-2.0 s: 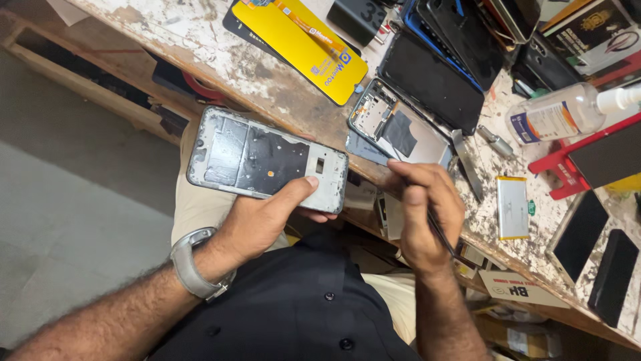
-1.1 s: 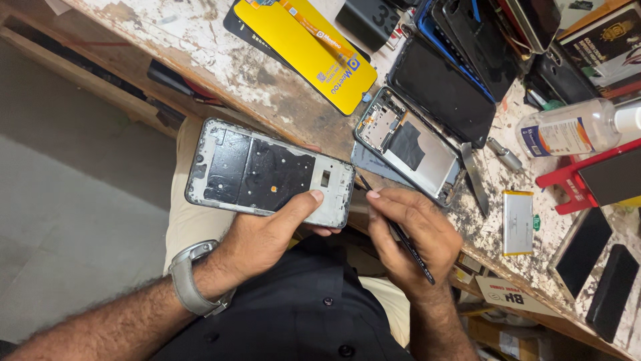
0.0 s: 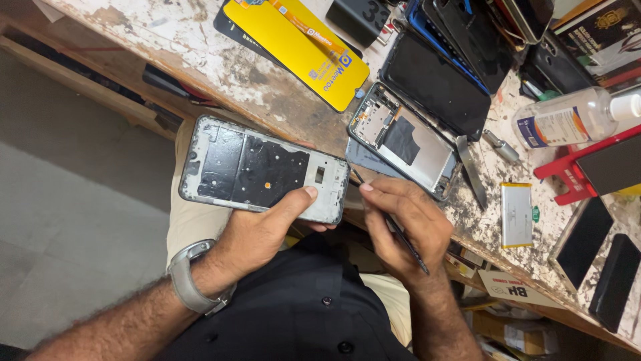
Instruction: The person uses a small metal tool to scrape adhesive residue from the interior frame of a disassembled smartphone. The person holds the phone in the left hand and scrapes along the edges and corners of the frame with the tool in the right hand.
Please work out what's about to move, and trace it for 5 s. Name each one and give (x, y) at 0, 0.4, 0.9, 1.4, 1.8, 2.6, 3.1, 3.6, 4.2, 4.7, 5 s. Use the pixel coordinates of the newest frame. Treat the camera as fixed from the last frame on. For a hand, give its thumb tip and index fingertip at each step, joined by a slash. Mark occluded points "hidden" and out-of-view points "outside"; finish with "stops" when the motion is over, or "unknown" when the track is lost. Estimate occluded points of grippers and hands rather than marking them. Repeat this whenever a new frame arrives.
gray smartphone frame with black center: (264, 170) (264, 172) (263, 171) (265, 172) (272, 192) (275, 200) (270, 192) (277, 203) (279, 209) (276, 207) (272, 209)
black metal tweezers: (391, 222) (391, 219) (381, 214) (392, 218) (406, 203) (376, 215) (416, 204) (376, 222) (350, 221) (356, 223) (361, 219)
left hand: (308, 195)/(320, 194) (307, 195)/(319, 194) (307, 194)/(322, 193) (308, 195)/(320, 198) (318, 226)/(322, 210) (321, 235)/(323, 218) (314, 226)/(323, 224) (321, 237)/(320, 214) (325, 241)/(323, 227) (323, 240)/(322, 224) (316, 240)/(320, 214)
right hand: (364, 199)/(368, 192) (366, 198)/(368, 188) (362, 197)/(364, 188) (367, 193)/(369, 184) (370, 194)/(378, 186) (367, 217)/(369, 213) (401, 185)/(404, 190) (371, 218)/(367, 208) (349, 225)/(345, 204) (350, 224)/(349, 206) (355, 217)/(356, 205)

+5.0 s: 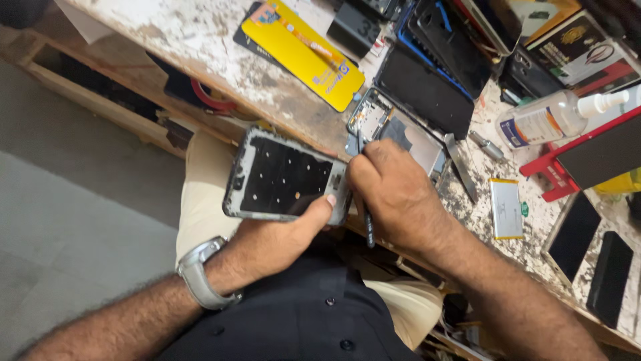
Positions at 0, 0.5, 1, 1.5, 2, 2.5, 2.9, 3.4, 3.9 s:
gray smartphone frame with black center: (287, 179) (290, 176) (287, 169) (278, 155) (285, 182) (294, 209) (281, 175) (280, 164) (281, 164)
black metal tweezers: (365, 191) (373, 192) (410, 208) (416, 193) (392, 189) (384, 186) (409, 203) (407, 204) (404, 201)
left hand: (327, 205)/(329, 184) (328, 201)/(331, 189) (327, 196)/(333, 196) (315, 177)/(326, 177) (328, 198)/(333, 166) (333, 207)/(336, 164) (326, 193)/(327, 174) (320, 181)/(334, 183) (318, 180)/(330, 179)
right hand: (359, 190)/(360, 177) (360, 197)/(370, 191) (386, 183)/(398, 195) (408, 181)/(390, 164) (368, 172)/(377, 169) (371, 176)/(377, 169) (392, 186)/(391, 179) (386, 189)/(392, 171) (382, 190)/(384, 181)

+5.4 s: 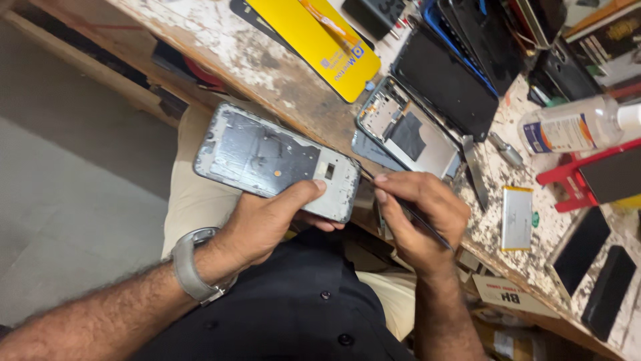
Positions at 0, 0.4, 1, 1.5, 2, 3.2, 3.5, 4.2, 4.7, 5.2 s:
black metal tweezers: (406, 206) (410, 208) (411, 208) (394, 201) (410, 209) (393, 203) (399, 210) (392, 214) (387, 218) (376, 213)
right hand: (384, 194)/(386, 187) (384, 191)/(387, 182) (383, 189)/(386, 180) (377, 192)/(379, 183) (376, 184)/(377, 176) (367, 183)/(370, 177) (372, 186)/(375, 182) (365, 196)/(373, 191) (358, 197)/(363, 189) (361, 199)/(359, 193)

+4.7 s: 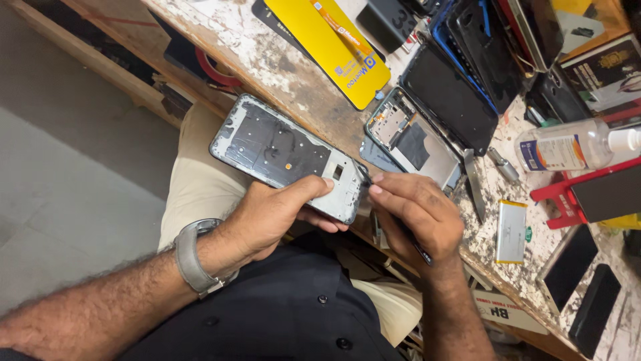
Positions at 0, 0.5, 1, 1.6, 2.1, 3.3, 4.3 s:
gray smartphone frame with black center: (288, 158) (285, 155) (290, 157) (288, 156) (290, 174) (299, 185) (300, 181)
black metal tweezers: (395, 214) (384, 209) (393, 212) (391, 208) (387, 179) (397, 191) (403, 191)
left hand: (325, 182)/(338, 181) (324, 181)/(336, 178) (325, 181)/(338, 181) (325, 181)/(336, 177) (328, 209)/(338, 211) (335, 231)/(341, 210) (337, 222)/(343, 221)
right hand: (366, 193)/(373, 185) (369, 196)/(369, 188) (369, 193)/(374, 186) (370, 193)/(374, 185) (360, 182)/(364, 171) (366, 191)/(362, 181) (367, 184)/(364, 182)

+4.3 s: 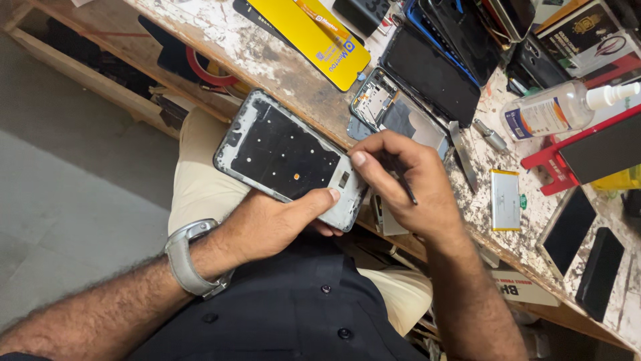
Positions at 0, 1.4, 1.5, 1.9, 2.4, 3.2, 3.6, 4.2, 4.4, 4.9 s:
gray smartphone frame with black center: (291, 160) (294, 153) (293, 154) (288, 148) stops
black metal tweezers: (391, 160) (403, 152) (409, 156) (398, 179) (404, 198) (396, 193) (403, 191) (381, 202) (375, 202) (375, 199)
left hand: (330, 196)/(336, 196) (334, 192)/(343, 196) (332, 190)/(343, 196) (322, 172)/(335, 175) stops
right hand: (356, 157)/(353, 156) (385, 165)/(385, 159) (390, 167)/(392, 163) (386, 178)/(389, 151) (375, 180)/(377, 171) (366, 174)/(373, 169) (373, 174)/(385, 174) (353, 182)/(370, 186) (352, 182)/(365, 188) (350, 185)/(365, 186)

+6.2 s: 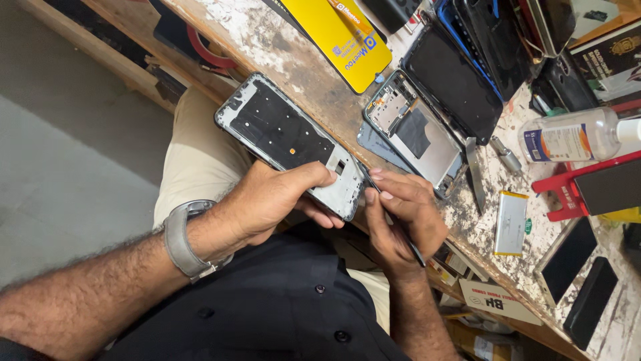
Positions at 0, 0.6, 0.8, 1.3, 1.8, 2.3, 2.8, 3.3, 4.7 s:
gray smartphone frame with black center: (291, 145) (293, 145) (293, 143) (293, 146) (291, 141) (418, 172) (453, 185) (458, 176) (427, 148)
black metal tweezers: (393, 216) (396, 211) (392, 210) (398, 215) (389, 205) (545, 226) (530, 202) (547, 207) (555, 220)
left hand: (328, 173)/(341, 177) (329, 172)/(341, 174) (329, 172)/(341, 176) (329, 171)/(340, 174) (327, 171)/(341, 174) (448, 228)/(446, 220) (478, 240)/(458, 240) (482, 235)/(463, 236) (455, 200)/(453, 203)
right hand: (368, 187)/(386, 199) (368, 188)/(385, 196) (368, 187)/(385, 198) (367, 185)/(384, 193) (362, 189)/(385, 196) (508, 213)/(524, 193) (503, 223)/(527, 204) (518, 211)/(538, 206) (540, 212)/(535, 214)

